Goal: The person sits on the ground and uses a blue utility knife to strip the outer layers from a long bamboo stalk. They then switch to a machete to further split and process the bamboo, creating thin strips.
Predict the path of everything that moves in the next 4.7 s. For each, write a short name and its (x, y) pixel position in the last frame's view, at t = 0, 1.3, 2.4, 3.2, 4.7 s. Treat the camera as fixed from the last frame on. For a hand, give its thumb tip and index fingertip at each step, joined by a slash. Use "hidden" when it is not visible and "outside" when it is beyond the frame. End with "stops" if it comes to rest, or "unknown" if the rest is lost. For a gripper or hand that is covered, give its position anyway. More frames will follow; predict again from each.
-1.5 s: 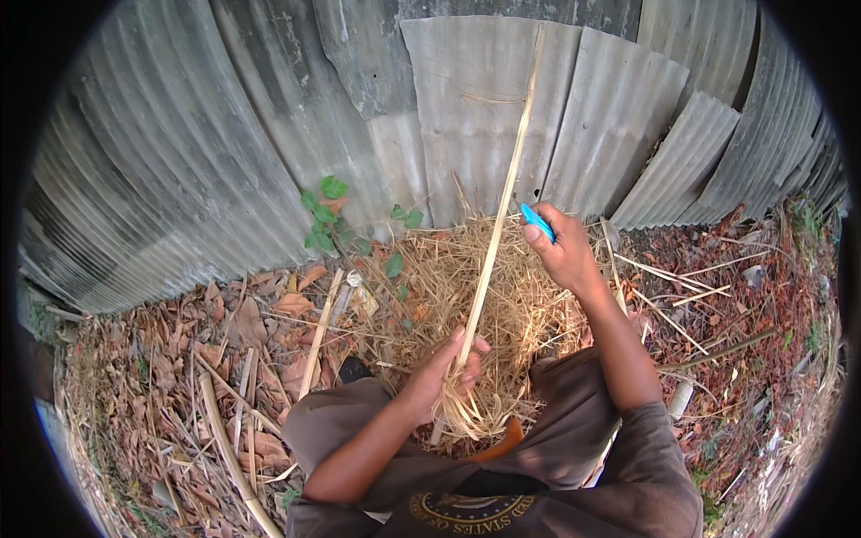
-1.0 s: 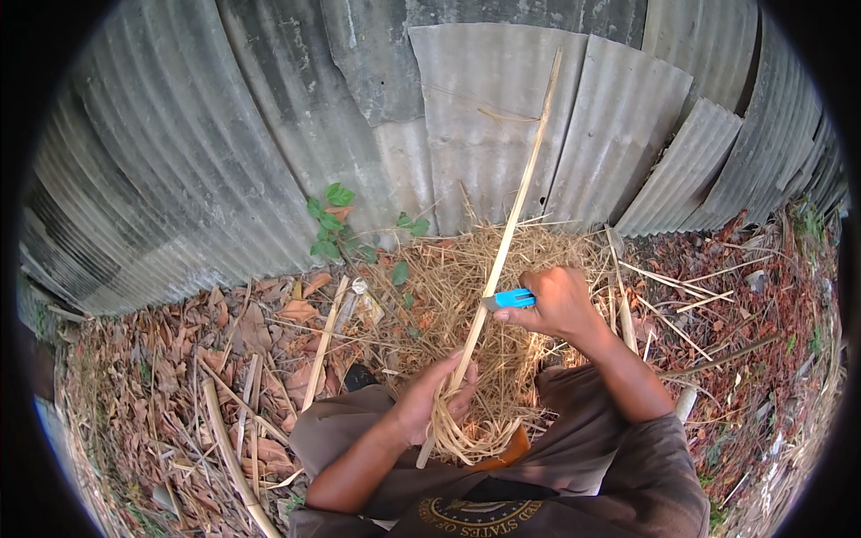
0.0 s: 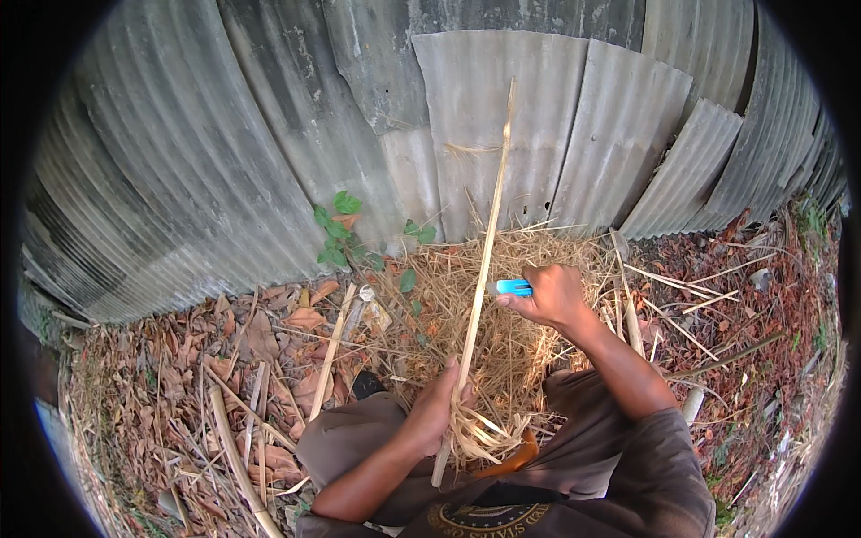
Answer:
blue utility knife: (514, 286) (515, 300) (531, 279) (502, 292) (505, 295)
left hand: (452, 359)/(465, 388) (457, 385)/(464, 418) (461, 376)/(472, 388) (473, 384)/(452, 353) (465, 384)/(468, 363)
right hand: (496, 299)/(535, 293) (498, 320)/(540, 299) (515, 282)/(541, 293) (487, 311)/(525, 290) (489, 311)/(528, 295)

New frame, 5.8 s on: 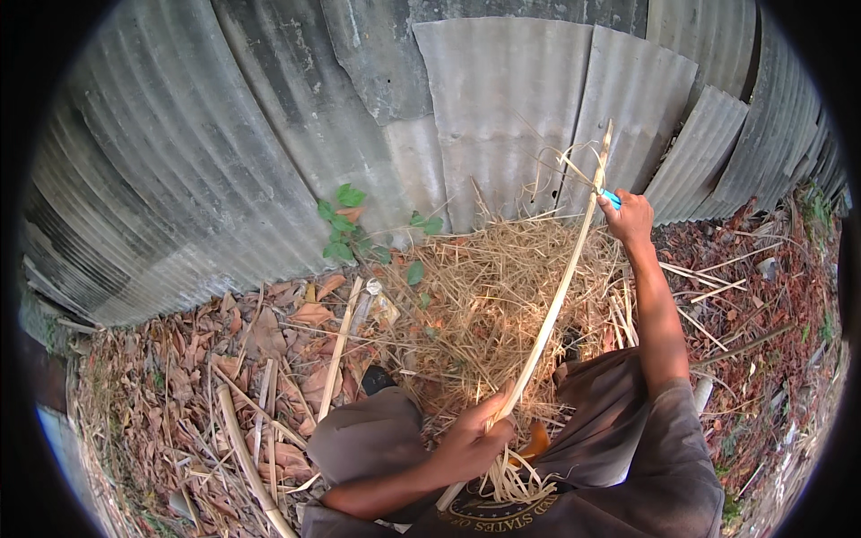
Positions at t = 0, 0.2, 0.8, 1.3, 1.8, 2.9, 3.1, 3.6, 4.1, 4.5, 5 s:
long bamboo strip: (550, 320) (551, 320) (563, 331) (461, 235) (501, 248) (534, 299) (552, 316) (480, 264) (492, 250) (492, 245) (506, 258)
blue utility knife: (611, 199) (611, 201) (586, 217) (556, 236) (521, 288) (583, 206) (622, 191) (542, 261) (505, 310) (503, 300) (524, 271)
left hand: (509, 423)/(512, 380) (512, 413)/(521, 380) (483, 443)/(489, 421) (447, 355)/(430, 325) (485, 351)/(484, 328) (501, 399)/(501, 378) (509, 417)/(509, 398) (479, 384)/(465, 361) (472, 377)/(468, 358) (473, 380)/(471, 370) (483, 371)/(479, 356)
right hand: (594, 196)/(615, 208) (596, 200)/(618, 210) (659, 228)/(668, 250) (545, 233)/(560, 251) (501, 311)/(538, 287) (562, 208)/(590, 221) (613, 180)/(621, 211) (521, 271)/(556, 270) (490, 336)/(531, 303) (485, 324)/(533, 296) (508, 284)/(551, 257)

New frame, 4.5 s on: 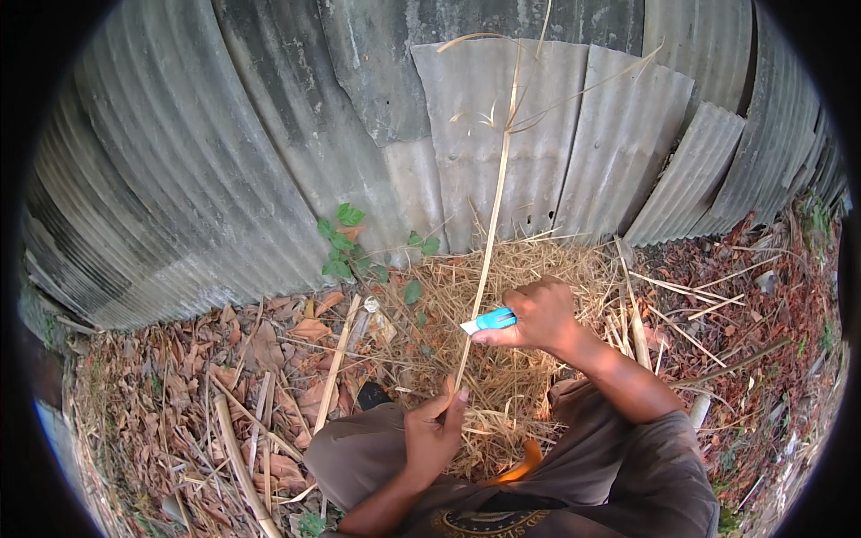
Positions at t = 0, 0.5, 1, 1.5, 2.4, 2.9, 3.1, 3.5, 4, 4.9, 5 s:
long bamboo strip: (486, 266) (498, 279) (507, 315) (527, 327) (483, 309) (519, 320) (532, 327) (569, 356) (508, 307) (519, 320) (536, 330)
blue utility knife: (495, 320) (516, 292) (549, 250) (583, 246) (502, 324) (562, 236) (579, 226) (576, 234) (570, 247) (561, 237) (584, 233)
left hand: (464, 397)/(463, 387) (474, 389)/(470, 374) (472, 417)/(465, 402) (494, 409)/(497, 395) (469, 403)/(472, 387) (492, 422)/(493, 403) (499, 431)/(500, 412) (507, 459)/(512, 442) (479, 411)/(487, 393) (482, 431)/(489, 418) (490, 441)/(495, 428)
right hand: (477, 343)/(524, 317) (500, 305)/(543, 278) (532, 259)/(566, 262) (585, 211)/(589, 261) (485, 343)/(525, 322) (543, 240)/(576, 247) (562, 232)/(588, 236) (648, 210)/(646, 243) (550, 244)/(577, 264) (543, 245)/(574, 249) (566, 234)/(595, 240)

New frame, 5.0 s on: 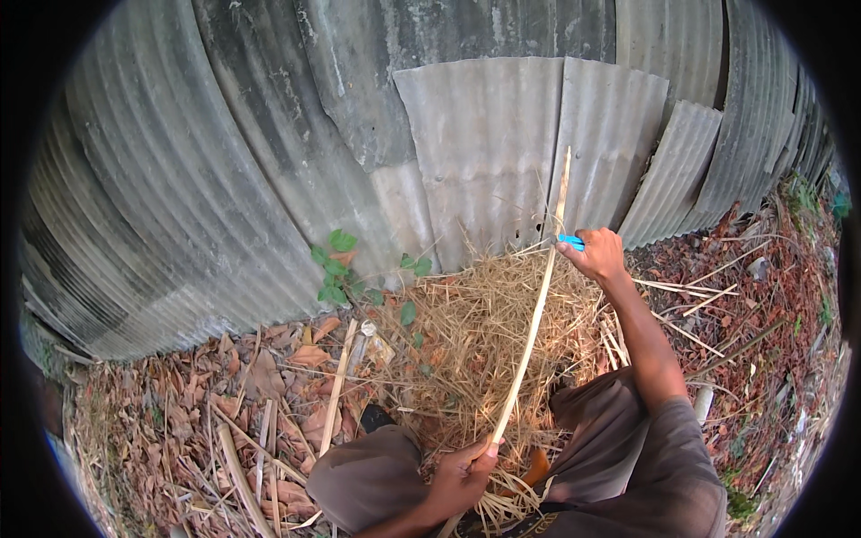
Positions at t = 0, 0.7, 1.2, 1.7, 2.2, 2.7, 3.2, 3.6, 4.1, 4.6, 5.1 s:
long bamboo strip: (531, 340) (516, 322) (476, 318) (472, 334) (491, 347) (479, 332) (500, 334) (481, 347) (470, 339) (483, 348) (527, 344)
blue utility knife: (572, 242) (572, 251) (496, 339) (498, 315) (520, 297) (501, 317) (540, 247) (511, 309) (491, 337) (510, 317) (574, 237)
left hand: (495, 451)/(500, 439) (485, 430)/(492, 421) (464, 416)/(471, 405) (461, 424)/(467, 412) (473, 432)/(479, 423) (462, 429)/(462, 415) (471, 433)/(468, 416) (462, 433)/(459, 415) (457, 426)/(453, 410) (463, 437)/(461, 427) (492, 440)/(491, 423)
right hand: (554, 245)/(583, 249) (555, 252)/(579, 266) (483, 363)/(521, 336) (481, 335)/(518, 312) (505, 310)/(541, 306) (486, 332)/(524, 317) (516, 261)/(551, 266) (495, 324)/(535, 315) (478, 352)/(516, 330) (497, 330)/(530, 322) (561, 236)/(587, 252)

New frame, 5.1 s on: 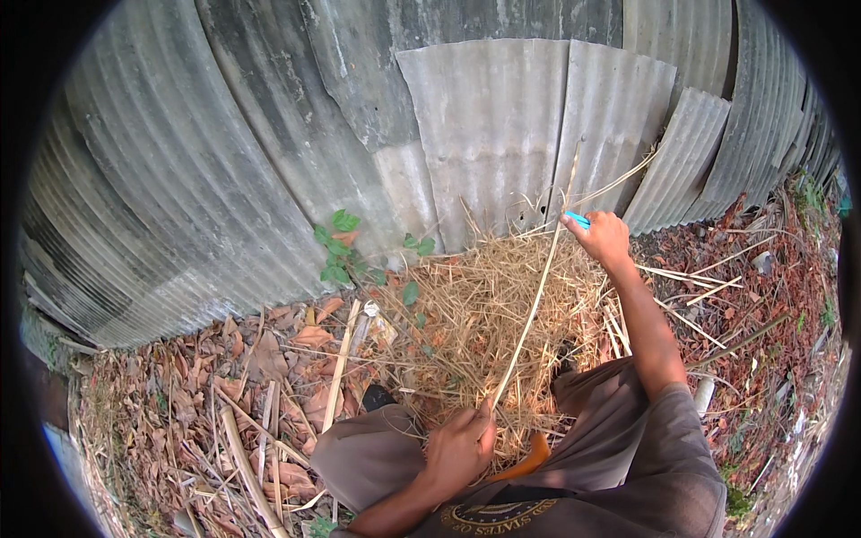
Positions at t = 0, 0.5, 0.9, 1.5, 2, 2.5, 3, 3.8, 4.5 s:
long bamboo strip: (527, 325) (501, 318) (485, 319) (463, 333) (466, 335) (480, 335) (506, 345) (467, 342) (493, 345)
blue utility knife: (577, 219) (516, 292) (501, 313) (492, 336) (493, 326) (503, 306) (535, 245) (493, 320) (524, 259)
left hand: (491, 422)/(490, 405) (485, 403)/(489, 386) (474, 383)/(488, 390) (452, 383)/(472, 397) (470, 402)/(473, 415) (479, 419)/(482, 432) (496, 428)/(499, 438) (472, 405)/(476, 416) (493, 425)/(494, 430)
right hand: (564, 217)/(590, 234) (492, 300)/(507, 303) (470, 328)/(487, 336) (479, 358)/(515, 333) (479, 352)/(515, 320) (488, 330)/(525, 300) (517, 253)/(547, 248) (476, 341)/(514, 321) (506, 267)/(540, 271)

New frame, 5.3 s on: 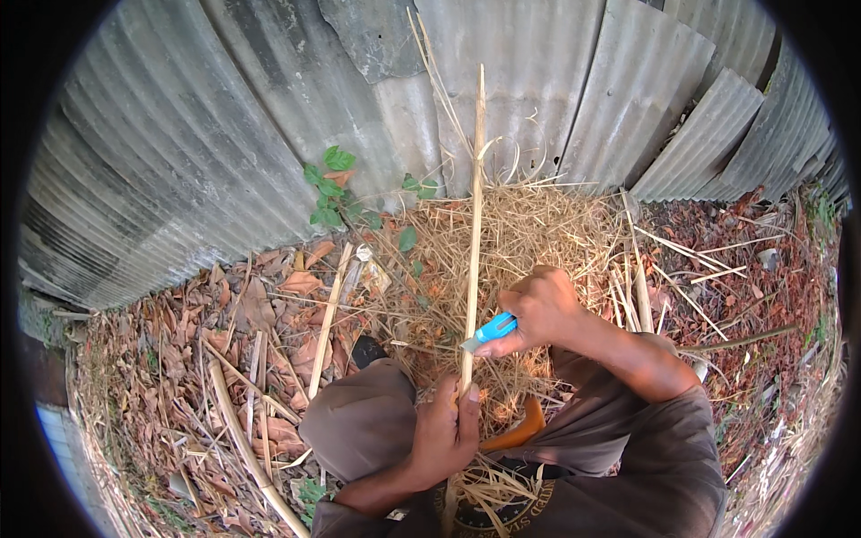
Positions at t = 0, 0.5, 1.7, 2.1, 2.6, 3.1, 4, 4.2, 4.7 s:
long bamboo strip: (472, 303) (495, 308) (471, 304) (492, 308) (496, 312) (474, 302) (505, 313) (496, 321) (509, 321)
blue utility knife: (495, 328) (523, 257) (496, 306) (520, 241) (532, 223) (492, 322) (544, 207) (536, 206) (540, 214)
left hand: (474, 394)/(472, 393) (492, 411)/(486, 406) (474, 384)/(466, 380) (482, 399)/(477, 389) (481, 401)/(477, 388) (466, 389)/(460, 374) (490, 395)/(484, 375) (493, 370)/(488, 364) (503, 365)/(496, 356)
right hand: (484, 358)/(528, 315) (503, 271)/(544, 263) (483, 334)/(526, 298) (501, 253)/(539, 252) (506, 245)/(549, 240) (477, 350)/(520, 319) (525, 212)/(557, 214) (516, 198)/(544, 228) (527, 215)/(556, 228)

